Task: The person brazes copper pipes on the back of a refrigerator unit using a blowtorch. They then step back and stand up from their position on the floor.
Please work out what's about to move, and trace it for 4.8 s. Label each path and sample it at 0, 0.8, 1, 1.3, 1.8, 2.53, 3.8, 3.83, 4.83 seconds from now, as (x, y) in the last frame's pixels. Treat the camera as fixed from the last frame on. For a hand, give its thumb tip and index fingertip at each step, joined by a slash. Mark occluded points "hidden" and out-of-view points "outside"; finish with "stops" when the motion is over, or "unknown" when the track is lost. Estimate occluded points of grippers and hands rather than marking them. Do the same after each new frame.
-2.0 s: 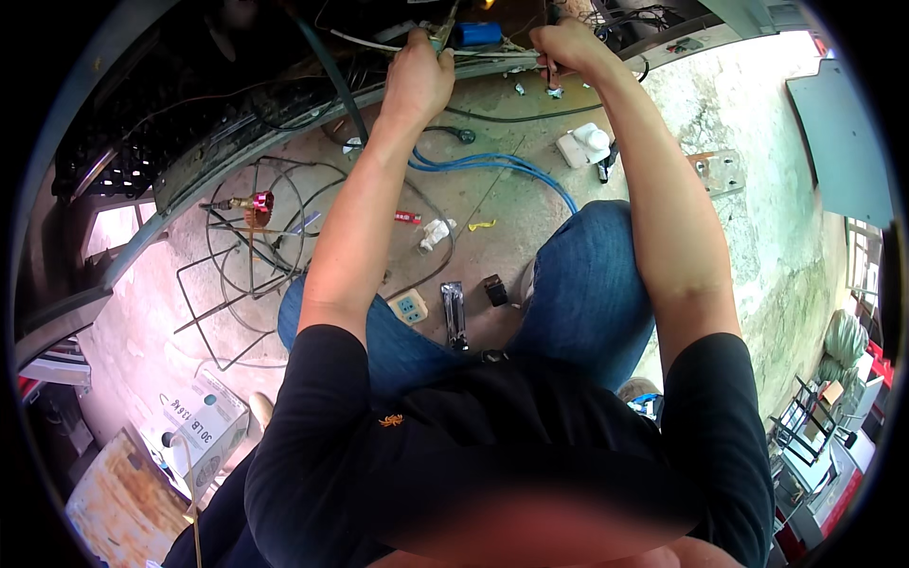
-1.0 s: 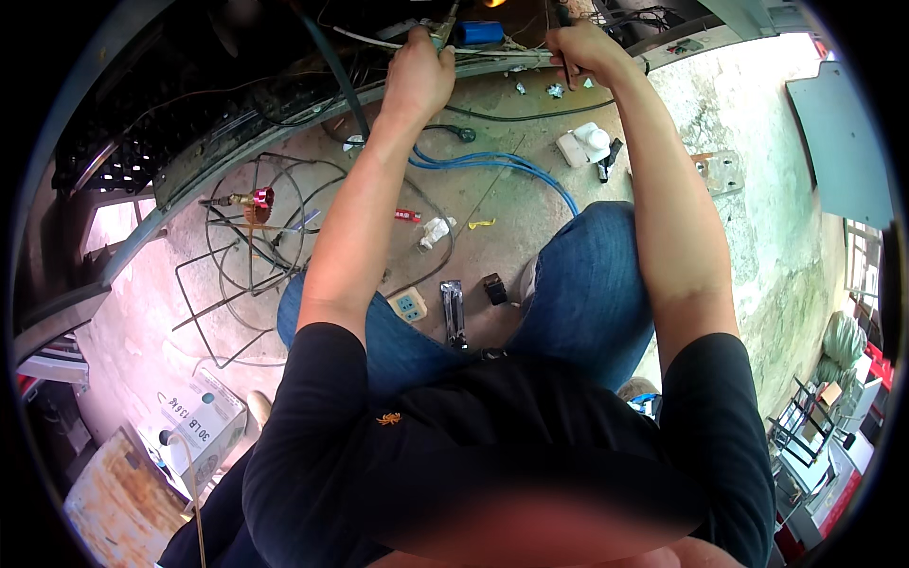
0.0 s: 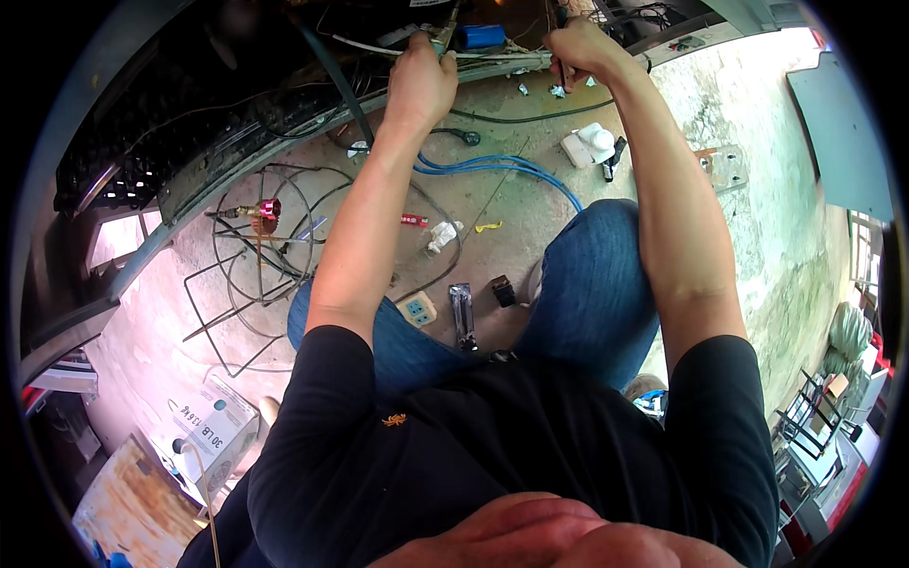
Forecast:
pliers: (561, 50) (562, 49) (561, 49) (561, 49) (561, 49) (553, 48) (545, 48) stops

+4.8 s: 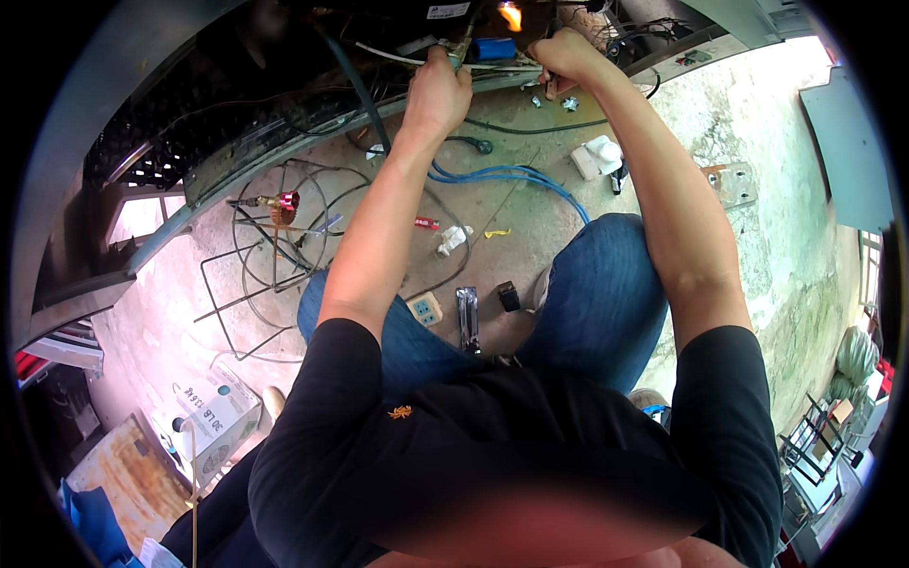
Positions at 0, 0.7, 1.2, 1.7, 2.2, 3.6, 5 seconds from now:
brazing torch with blue hoses: (460, 51) (459, 50) (462, 52) (467, 50) (456, 56) (643, 135) (687, 158)
pliers: (550, 57) (569, 59) (554, 57) (547, 56) (544, 58) hidden (681, 269)
thin brazing rod: (297, 230) (297, 230) (297, 230) (297, 230) (297, 230) hidden (460, 190)
left hand: (466, 67)/(444, 65) (465, 67)/(443, 63) (470, 69)/(449, 64) (472, 68)/(452, 63) (462, 73)/(441, 68) (584, 165)/(576, 139) (477, 175)/(491, 175)
right hand: (533, 52)/(541, 72) (561, 56)/(564, 73) (545, 51)/(556, 73) (535, 50)/(545, 74) (534, 52)/(543, 74) (635, 177)/(630, 145) (684, 171)/(672, 160)

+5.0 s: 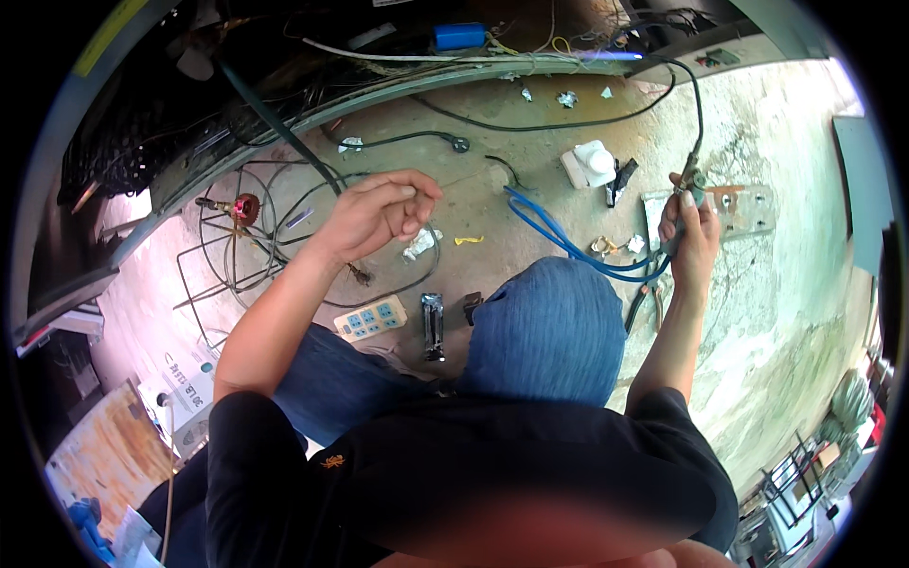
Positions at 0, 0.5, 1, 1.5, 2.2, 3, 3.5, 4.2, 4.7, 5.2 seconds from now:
brazing torch with blue hoses: (692, 177) (681, 208) (682, 206) (681, 208) (685, 214) (712, 231) (703, 229) (606, 14) outside outside
thin brazing rod: (422, 193) (420, 83) (426, 75) (434, 74) (443, 76) (492, 105) (541, 132) (408, 155) (427, 144) (441, 136)
left hand: (416, 190)/(434, 190) (428, 72)/(467, 66) (440, 63)/(471, 58) (445, 65)/(476, 60) (453, 69)/(484, 64) (564, 121)/(573, 133) (587, 142)/(591, 148) (373, 187)/(404, 175) (410, 179)/(409, 172) (427, 143)/(437, 120)
right hand: (685, 194)/(673, 176) (699, 220)/(657, 209) (695, 218)/(658, 209) (695, 218)/(657, 213) (698, 224)/(662, 219) (729, 245)/(689, 226) (721, 240)/(682, 221) (597, 38)/(617, 45) outside/(607, 10) outside/(619, 12)

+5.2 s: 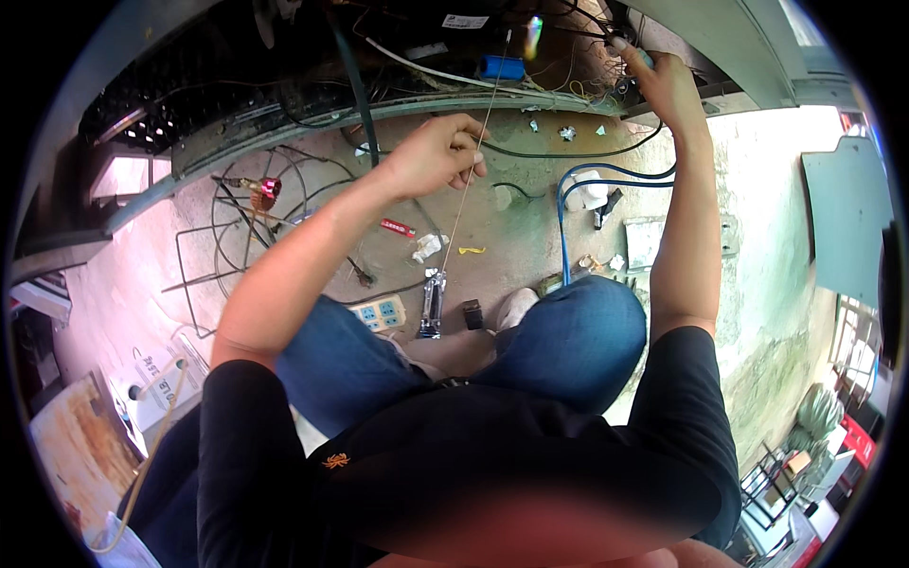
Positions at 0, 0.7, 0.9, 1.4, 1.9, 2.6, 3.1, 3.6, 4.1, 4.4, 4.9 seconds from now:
brazing torch with blue hoses: (625, 45) (618, 37) (626, 35) (611, 30) (619, 35) (620, 40) stops
left hand: (479, 155)/(484, 137) (488, 156)/(498, 143) (486, 154)/(495, 140) (479, 146)/(489, 134) (489, 134)/(497, 124) stops
right hand: (615, 46)/(637, 73) (607, 33)/(636, 58) (610, 26)/(639, 61) (609, 22)/(638, 52) (614, 35)/(639, 48) (618, 58)/(630, 51) stops

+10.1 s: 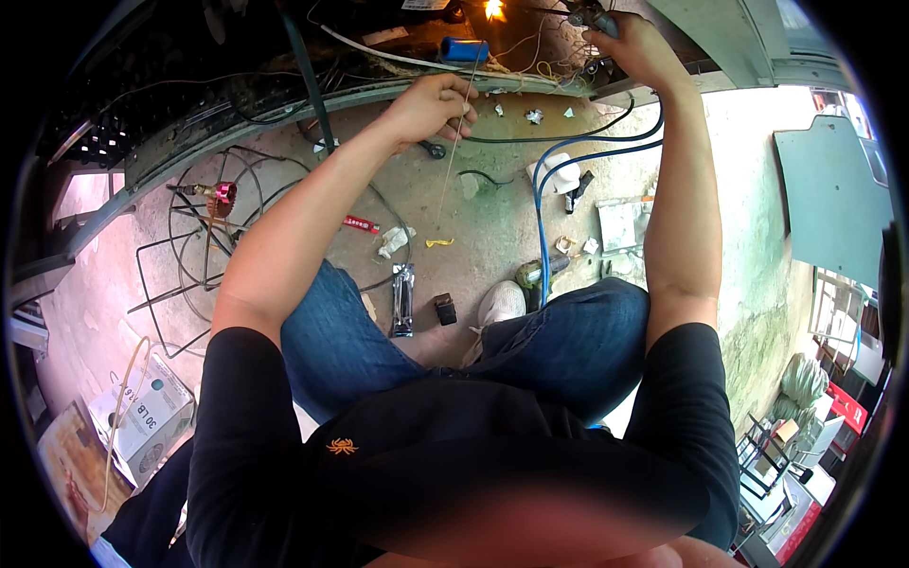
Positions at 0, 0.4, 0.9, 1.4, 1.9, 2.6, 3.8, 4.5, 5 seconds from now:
brazing torch with blue hoses: (594, 17) (595, 18) (597, 18) (602, 20) (602, 19) (611, 21) (594, 43) (584, 45) (581, 45)
thin brazing rod: (462, 119) (462, 121) (456, 125) (458, 100) (455, 104) hidden (354, 100) (395, 107) (401, 103)
left hand: (467, 103)/(473, 98) (467, 105)/(474, 101) (463, 108)/(470, 103) (456, 107)/(461, 99) (452, 111)/(457, 104) (589, 385)/(605, 368) (394, 79)/(420, 57) (439, 68)/(452, 47) (439, 75)/(453, 53)
right hand: (589, 33)/(604, 28) (591, 34)/(609, 33) (591, 33)/(608, 28) (597, 36)/(615, 36) (595, 32)/(615, 35) (612, 37)/(624, 28) (585, 53)/(598, 48) (575, 54)/(588, 52) (572, 55)/(585, 49)

